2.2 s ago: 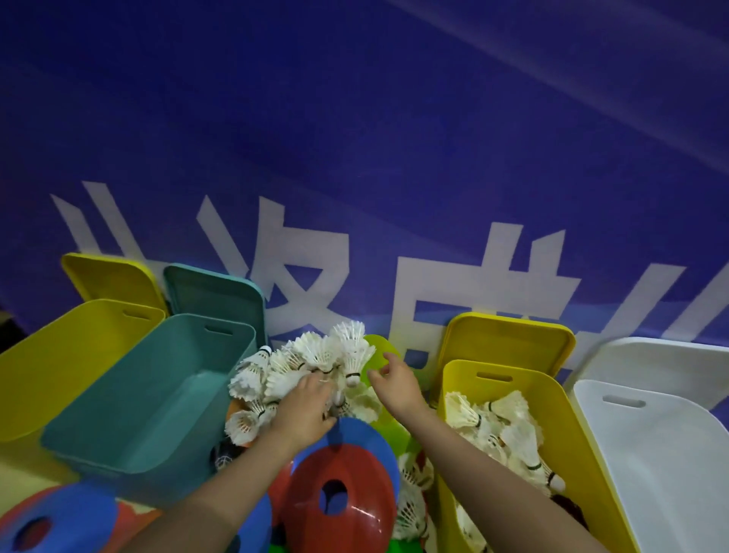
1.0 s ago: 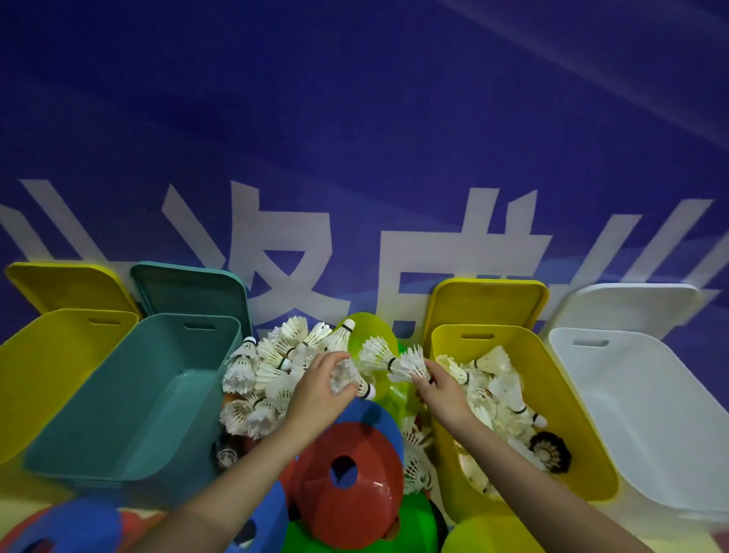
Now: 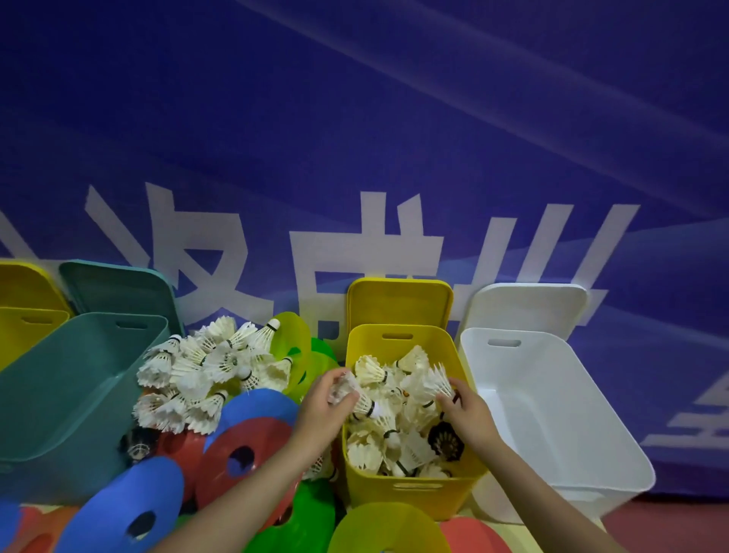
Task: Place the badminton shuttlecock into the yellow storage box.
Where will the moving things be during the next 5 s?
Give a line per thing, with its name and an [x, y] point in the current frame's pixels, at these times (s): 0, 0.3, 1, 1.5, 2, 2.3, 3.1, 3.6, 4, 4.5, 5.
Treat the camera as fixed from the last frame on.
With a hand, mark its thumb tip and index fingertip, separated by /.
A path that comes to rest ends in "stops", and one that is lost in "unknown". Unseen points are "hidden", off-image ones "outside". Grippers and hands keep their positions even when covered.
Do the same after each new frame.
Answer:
white shuttlecock: [351, 395] [390, 451] [363, 458] hidden hidden hidden hidden hidden hidden hidden hidden
white shuttlecock: [439, 384] [427, 390] [412, 403] hidden hidden hidden hidden hidden hidden hidden hidden
white shuttlecock: [313, 392] [322, 408] hidden hidden hidden [336, 382] [442, 378] [417, 375] [417, 371] hidden hidden
white shuttlecock: [206, 413] [206, 413] [206, 413] [206, 413] [200, 414] [206, 400] [381, 370] [380, 379] [375, 373] hidden hidden
left hand: [357, 390]/[352, 369] [394, 444]/[395, 429] [335, 403]/[343, 388] [218, 422]/[198, 398] [205, 421]/[201, 393] [211, 410]/[205, 383] [386, 374]/[378, 347] [380, 382]/[376, 369] [368, 362]/[371, 353] [242, 386]/[245, 370] [215, 398]/[207, 368]
right hand: [437, 391]/[443, 377] [430, 400]/[432, 380] [405, 403]/[414, 375] [300, 414]/[311, 376] [296, 402]/[311, 380] [335, 371]/[346, 357] [440, 374]/[448, 365] [421, 373]/[432, 364] [415, 369]/[429, 346] [324, 364]/[327, 340] [283, 378]/[271, 362]

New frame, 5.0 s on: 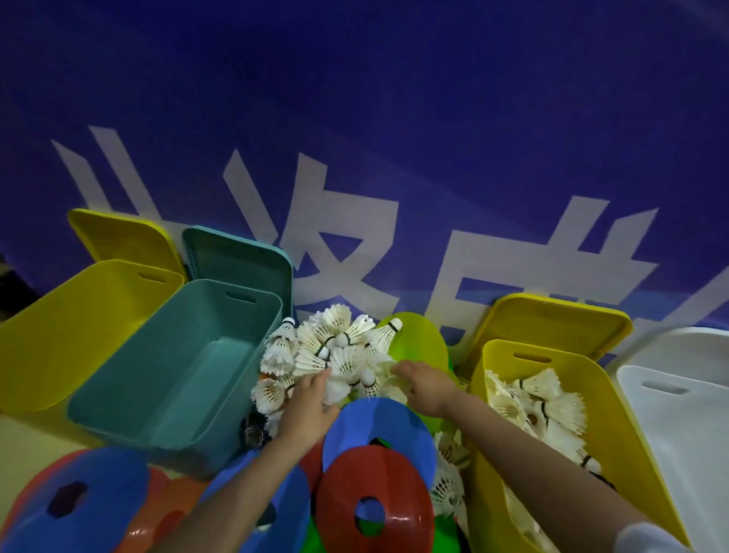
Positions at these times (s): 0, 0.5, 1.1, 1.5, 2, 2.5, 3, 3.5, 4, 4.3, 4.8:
white shuttlecock: [336, 390] [338, 383] [387, 400] [545, 480] [546, 492] [548, 505] [546, 514] hidden hidden hidden hidden
white shuttlecock: [393, 390] [400, 391] [478, 391] [610, 440] [616, 508] [605, 522] [576, 528] hidden hidden hidden hidden
white shuttlecock: hidden hidden hidden hidden [351, 365] [351, 365] [351, 365] [351, 365] [351, 365] [352, 362] [369, 370]
white shuttlecock: hidden hidden hidden hidden [378, 386] [378, 386] [378, 386] [378, 386] [374, 386] [378, 377] [455, 388]
left hand: [339, 401]/[328, 363] [347, 389]/[338, 355] [397, 408]/[385, 376] [553, 486]/[541, 448] [573, 503]/[533, 450] [564, 496]/[542, 465] [529, 475]/[536, 455] [377, 406]/[383, 388] [355, 378]/[343, 344] [361, 367]/[347, 337] [377, 371]/[369, 346]
right hand: [410, 390]/[392, 366] [405, 410]/[398, 372] [469, 398]/[468, 388] [600, 444]/[595, 444] [607, 518]/[602, 489] [603, 526]/[601, 505] [594, 495]/[585, 476] [446, 403]/[441, 393] [364, 388]/[370, 372] [378, 380]/[377, 362] [452, 394]/[453, 359]

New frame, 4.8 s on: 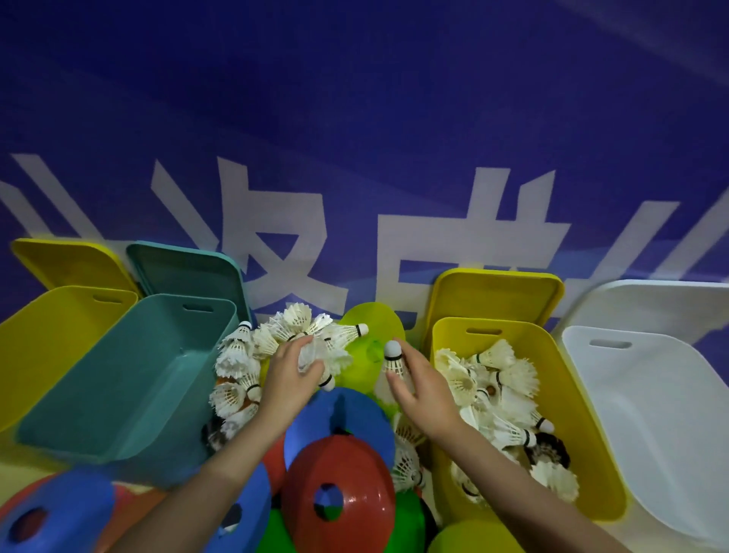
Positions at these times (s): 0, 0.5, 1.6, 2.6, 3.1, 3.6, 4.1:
white shuttlecock: [316, 360] [445, 392] [471, 384] [488, 377] hidden hidden hidden
white shuttlecock: [394, 365] [541, 405] [500, 359] hidden hidden hidden hidden
left hand: [321, 360]/[314, 337] [453, 383]/[460, 363] [466, 370]/[461, 357] [503, 374]/[501, 356] [435, 369]/[450, 362] [277, 408]/[275, 386] [284, 419]/[294, 384]
right hand: [388, 370]/[391, 338] [538, 410]/[543, 378] [494, 348]/[496, 329] [578, 384]/[573, 369] [508, 376]/[497, 360] [351, 371]/[348, 357] [318, 358]/[332, 340]

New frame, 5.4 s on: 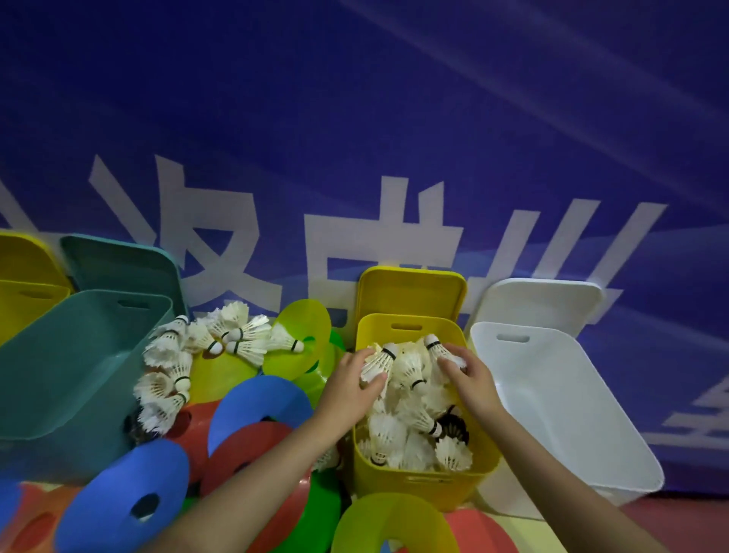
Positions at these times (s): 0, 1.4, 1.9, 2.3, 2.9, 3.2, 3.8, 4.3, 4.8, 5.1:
white shuttlecock: [379, 364] [400, 372] hidden hidden hidden hidden hidden hidden hidden hidden
white shuttlecock: [442, 352] [423, 361] hidden hidden hidden hidden hidden hidden hidden hidden
white shuttlecock: [249, 350] [249, 350] [250, 348] [250, 346] [257, 355] [260, 341] [369, 359] [386, 371] [381, 367] [385, 352]
white shuttlecock: [284, 340] [284, 340] [284, 340] [284, 339] [282, 334] [311, 321] [461, 367] [443, 398] stops
left hand: [386, 372]/[377, 347] [368, 355]/[375, 338] [274, 358]/[282, 342] [242, 353]/[251, 334] [249, 365]/[260, 341] [259, 347]/[263, 325] [369, 363]/[362, 338] [386, 376]/[377, 355] [381, 372]/[367, 343] [379, 355]/[374, 335]
right hand: [442, 357]/[441, 346] [419, 359]/[433, 341] [349, 359]/[347, 344] [282, 344]/[290, 322] [282, 334]/[293, 315] [308, 321]/[313, 304] [459, 375]/[461, 361] [454, 408]/[452, 401] [463, 382]/[470, 364] [485, 381]/[479, 363]

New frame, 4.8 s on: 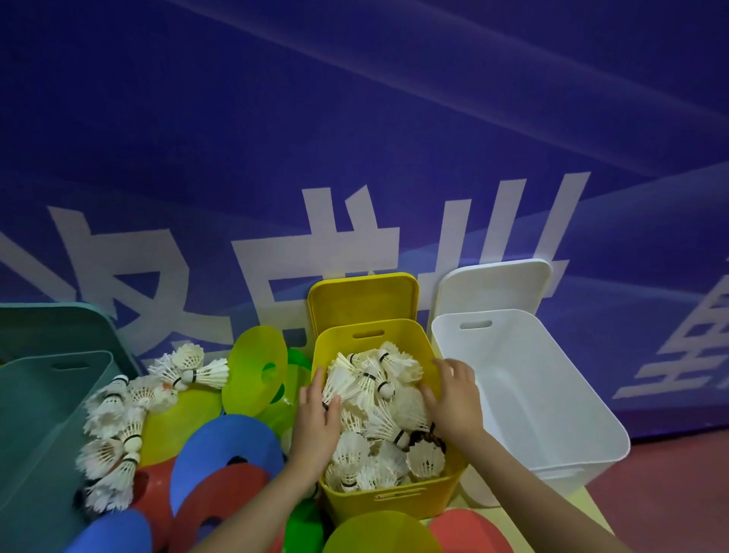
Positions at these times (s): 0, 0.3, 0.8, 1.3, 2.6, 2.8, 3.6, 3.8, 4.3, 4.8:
white shuttlecock: [338, 385] [342, 368] hidden hidden hidden hidden hidden hidden hidden hidden
white shuttlecock: [114, 487] [114, 487] [114, 487] [114, 487] [109, 470] [119, 471] [157, 453] [210, 437] [325, 389] [344, 382]
white shuttlecock: hidden hidden hidden hidden [276, 467] [263, 464] [246, 441] [280, 419] [420, 359] [389, 335]
left hand: [338, 392]/[320, 363] [335, 373]/[329, 352] [352, 377]/[344, 346] [309, 393]/[295, 368] [109, 476]/[124, 454] [111, 484]/[117, 453] [158, 467]/[169, 432] [215, 447]/[215, 416] [333, 397]/[326, 367] [347, 392]/[338, 363]
right hand: [426, 384]/[431, 363] [447, 378]/[441, 360] [448, 376]/[441, 358] [424, 387]/[427, 368] [256, 474]/[290, 459] [256, 451]/[286, 433] [253, 423]/[256, 421] [291, 412]/[292, 399] [428, 358]/[428, 350] [395, 338]/[396, 325]

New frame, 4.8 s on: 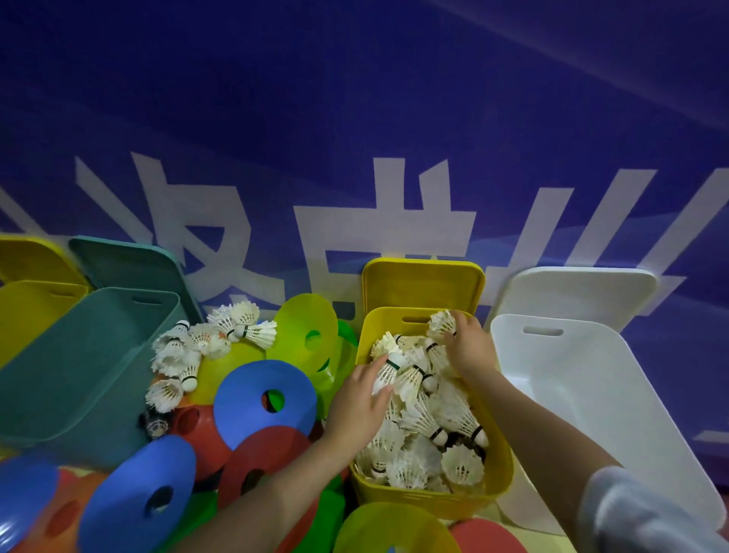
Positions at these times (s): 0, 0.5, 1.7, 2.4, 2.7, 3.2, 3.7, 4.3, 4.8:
white shuttlecock: [388, 372] [410, 315] [361, 360] hidden hidden hidden hidden hidden hidden
white shuttlecock: hidden hidden hidden [320, 417] [309, 392] [289, 365] [290, 358] [332, 379] [489, 383]
white shuttlecock: [260, 334] [260, 334] [260, 334] [260, 334] [260, 334] [265, 337] [267, 335] [295, 341] [393, 368]
left hand: [390, 381]/[385, 349] [407, 321]/[407, 299] [269, 375]/[276, 361] [224, 383]/[235, 372] [217, 358]/[229, 347] [259, 343]/[275, 325] [265, 344]/[272, 315] [296, 353]/[294, 322] [401, 380]/[398, 334]
right hand: [448, 331]/[451, 317] [458, 349]/[456, 340] [300, 431]/[292, 419] [310, 411]/[342, 411] [304, 388]/[338, 386] [294, 375]/[310, 358] [290, 369]/[315, 354] [331, 386]/[364, 360] [481, 386]/[512, 365]

